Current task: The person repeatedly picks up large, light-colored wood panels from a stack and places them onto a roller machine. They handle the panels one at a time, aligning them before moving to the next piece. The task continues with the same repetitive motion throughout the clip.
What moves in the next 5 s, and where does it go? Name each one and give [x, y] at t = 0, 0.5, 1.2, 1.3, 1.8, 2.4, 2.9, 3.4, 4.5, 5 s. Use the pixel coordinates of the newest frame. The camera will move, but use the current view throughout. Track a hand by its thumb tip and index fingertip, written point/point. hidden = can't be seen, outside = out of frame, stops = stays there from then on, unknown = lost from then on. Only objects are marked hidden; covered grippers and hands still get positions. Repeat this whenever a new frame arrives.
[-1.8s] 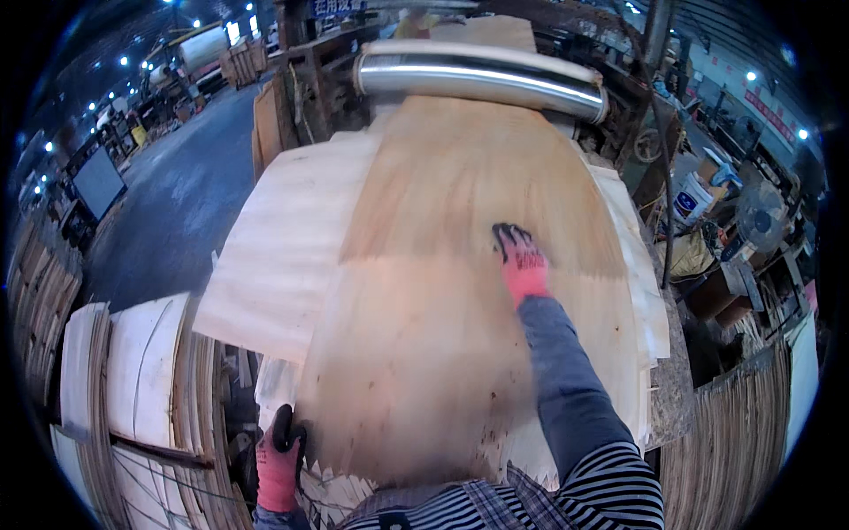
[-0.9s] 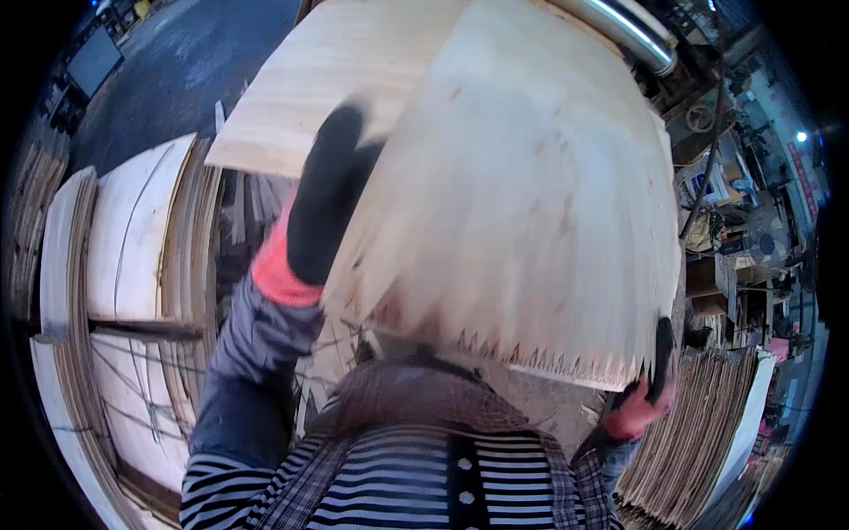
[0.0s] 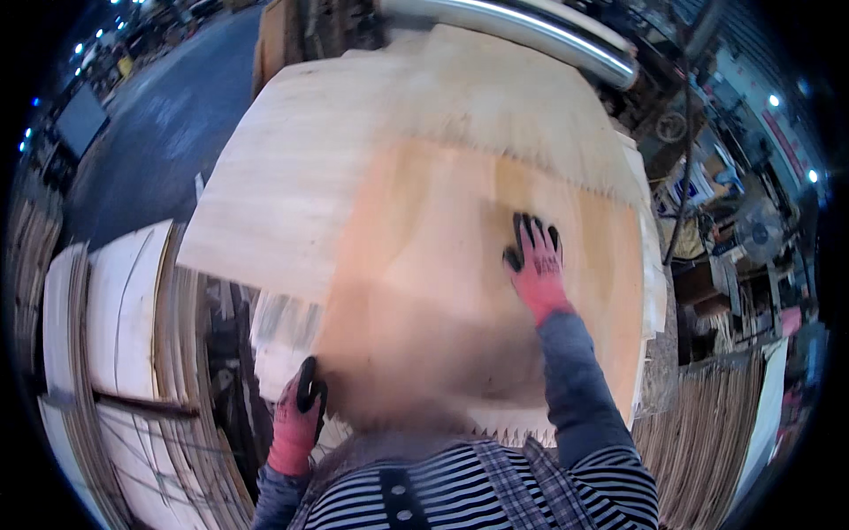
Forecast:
orange-tinted wood veneer sheet: [478, 278] [460, 289] [500, 157] [499, 129] [478, 81] hidden hidden hidden hidden hidden
streaked wood veneer sheet: hidden hidden [462, 326] [462, 326] [433, 293] [368, 389] [482, 162] [502, 86] hidden hidden
pale wood veneer sheet: hidden hidden hidden hidden hidden hidden [455, 355] [455, 355] [526, 160] [509, 85]
left hand: [318, 396]/[305, 368] [332, 382]/[341, 323] [319, 393]/[309, 364] [318, 396]/[308, 366] [320, 378]/[315, 353] [327, 398]/[315, 313] [354, 408]/[326, 366] [321, 389]/[309, 355] [336, 402]/[320, 365] [341, 401]/[319, 365]
right hand: [513, 260]/[524, 225] [523, 442]/[533, 419] [545, 279]/[554, 250] [537, 245]/[545, 218] [504, 354]/[516, 316] [515, 449]/[542, 421] [525, 297]/[530, 262] [496, 292]/[514, 251] [535, 315]/[542, 284] [499, 300]/[515, 264]

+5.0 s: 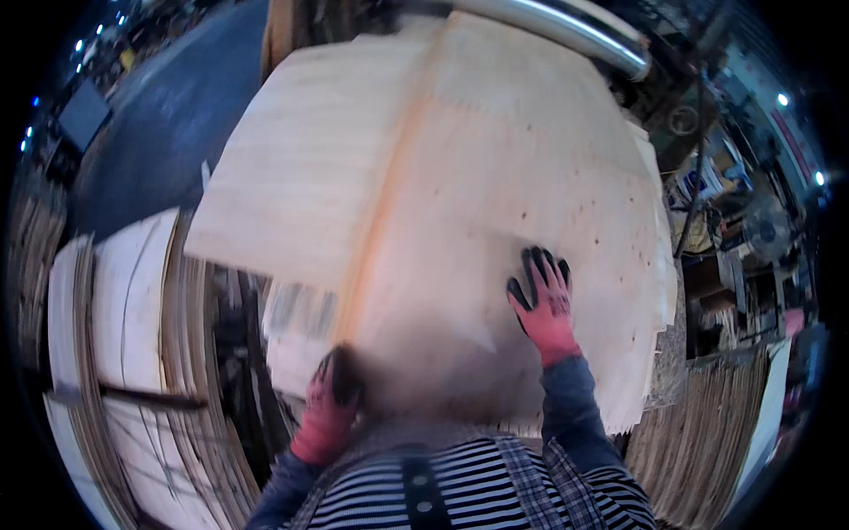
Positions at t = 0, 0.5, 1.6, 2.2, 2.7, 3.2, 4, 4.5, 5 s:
pinkish wood veneer sheet: [504, 252] [493, 261] [516, 148] [499, 66] hidden hidden hidden hidden hidden
knotty orange wood veneer sheet: hidden hidden [471, 346] [477, 248] [469, 249] [506, 181] [541, 50] hidden hidden
knotty pale wood veneer sheet: hidden hidden hidden hidden [475, 372] [475, 372] [475, 372] [531, 215] [522, 215]
left hand: [356, 389]/[333, 353] [350, 356]/[360, 338] [337, 352]/[357, 347] [338, 366]/[344, 343] [351, 360]/[347, 331] [355, 377]/[356, 347] [344, 360]/[350, 344] [378, 395]/[384, 339] [331, 353]/[334, 339]
right hand: [517, 288]/[534, 252] [512, 393]/[540, 363] [522, 236]/[548, 211] [507, 318]/[528, 273] [509, 333]/[542, 301] [495, 324]/[527, 296] [490, 257]/[524, 216] [510, 438]/[534, 421] [483, 431]/[488, 406]

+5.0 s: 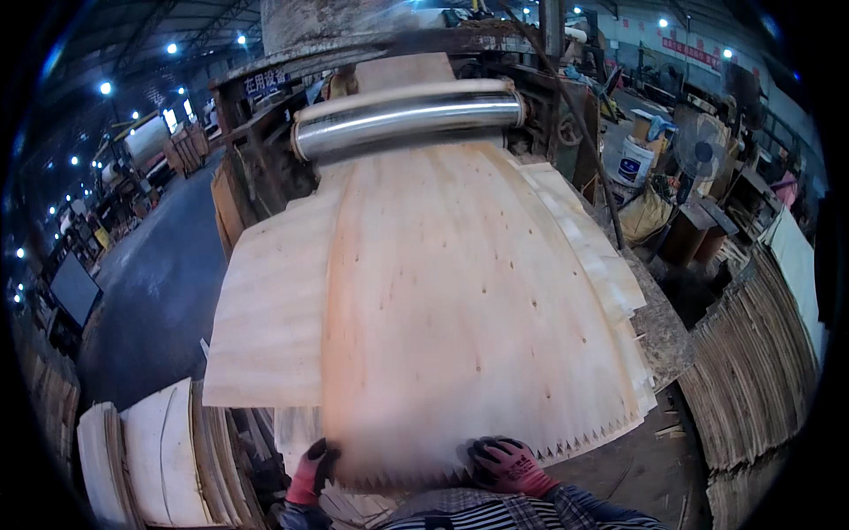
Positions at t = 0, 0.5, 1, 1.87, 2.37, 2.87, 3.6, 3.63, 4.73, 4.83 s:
knotty pale wood veneer sheet: [458, 298] [458, 294] [462, 299] [495, 369] hidden hidden hidden hidden hidden hidden
left hand: [333, 451]/[334, 442] [334, 452]/[329, 443] [338, 446]/[332, 437] [324, 470]/[300, 460] outside unknown
right hand: [482, 480]/[478, 458] [493, 472]/[480, 460] [489, 476]/[482, 458] [485, 529]/[491, 503] unknown

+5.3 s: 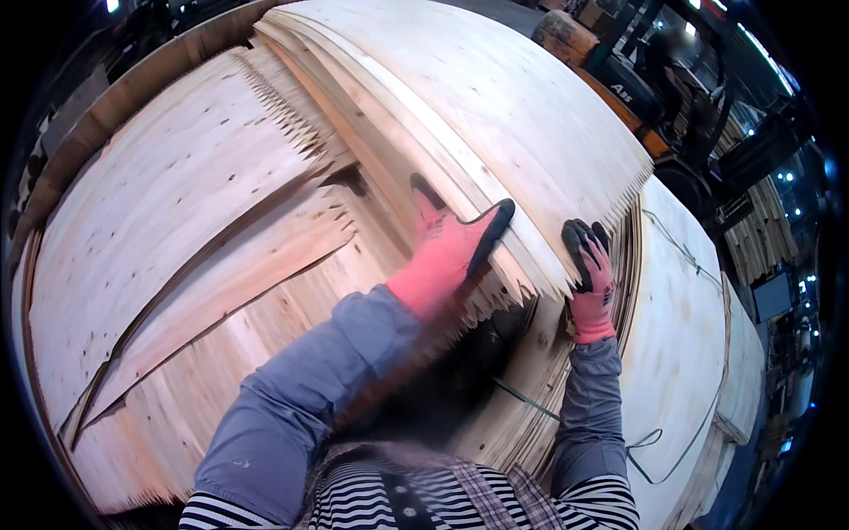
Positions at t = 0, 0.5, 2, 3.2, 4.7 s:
bundle of wood veneer sheets: [497, 126] [485, 105] outside [187, 485] hidden
left hand: [497, 204]/[470, 184] [526, 186]/[525, 183] [148, 520]/[160, 515] outside/[209, 523] outside
right hand: [571, 279]/[573, 248] [589, 244]/[595, 219] [489, 499]/[467, 486] [471, 408]/[501, 380] unknown

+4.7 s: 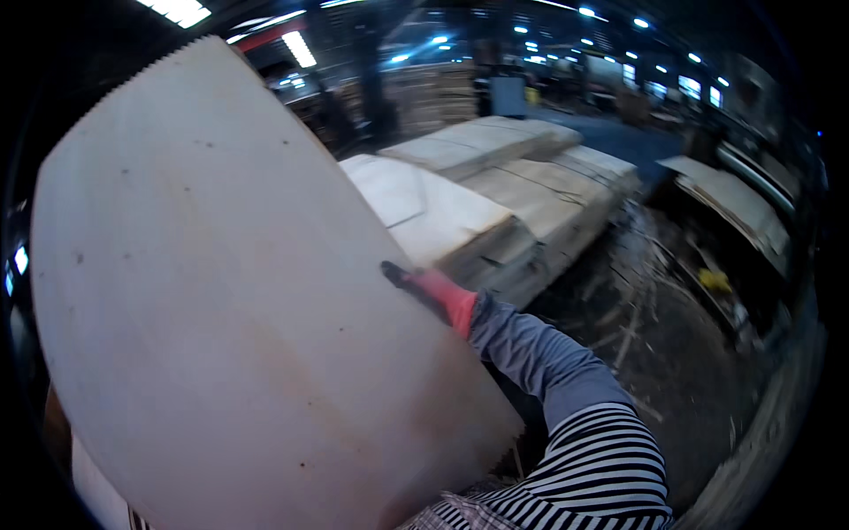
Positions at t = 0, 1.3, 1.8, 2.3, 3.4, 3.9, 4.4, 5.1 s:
bundle of wood veneer sheets: [225, 305] [715, 160] [728, 160] [734, 165] [719, 189] [722, 193] [722, 185] [715, 188]
left hand: [211, 461]/[218, 460] [631, 179]/[628, 189] [663, 171]/[659, 178] [688, 167]/[684, 172] [688, 184]/[688, 179] [688, 194]/[688, 184] [698, 178]/[698, 177] [690, 188]/[690, 181]
right hand: [400, 270]/[386, 273] [772, 237]/[768, 249] [771, 227]/[768, 237] [772, 207]/[767, 214] [724, 224]/[733, 218] [720, 225]/[729, 224] [724, 221]/[733, 217] [736, 194]/[738, 188]

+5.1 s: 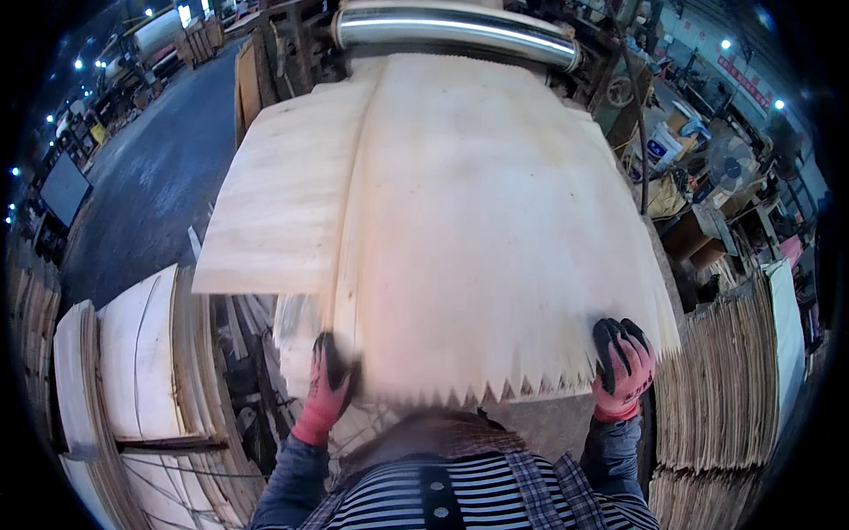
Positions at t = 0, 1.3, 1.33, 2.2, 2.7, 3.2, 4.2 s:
split wood veneer sheet: hidden [455, 218] [452, 217] [454, 209] [454, 175] [466, 89] hidden
knotty beige wood veneer sheet: hidden hidden hidden hidden [454, 363] [454, 363] [440, 207]
left hand: [344, 372]/[322, 340] [328, 331]/[348, 317] [327, 336]/[347, 320] [340, 350]/[341, 329] [339, 357]/[343, 343] [340, 340]/[348, 330] [333, 361]/[312, 330]
right hand: [599, 366]/[608, 339] [510, 417]/[527, 369] [509, 415]/[528, 367] [485, 388]/[497, 345] [473, 306]/[484, 268] [459, 181]/[471, 154] [550, 334]/[559, 299]

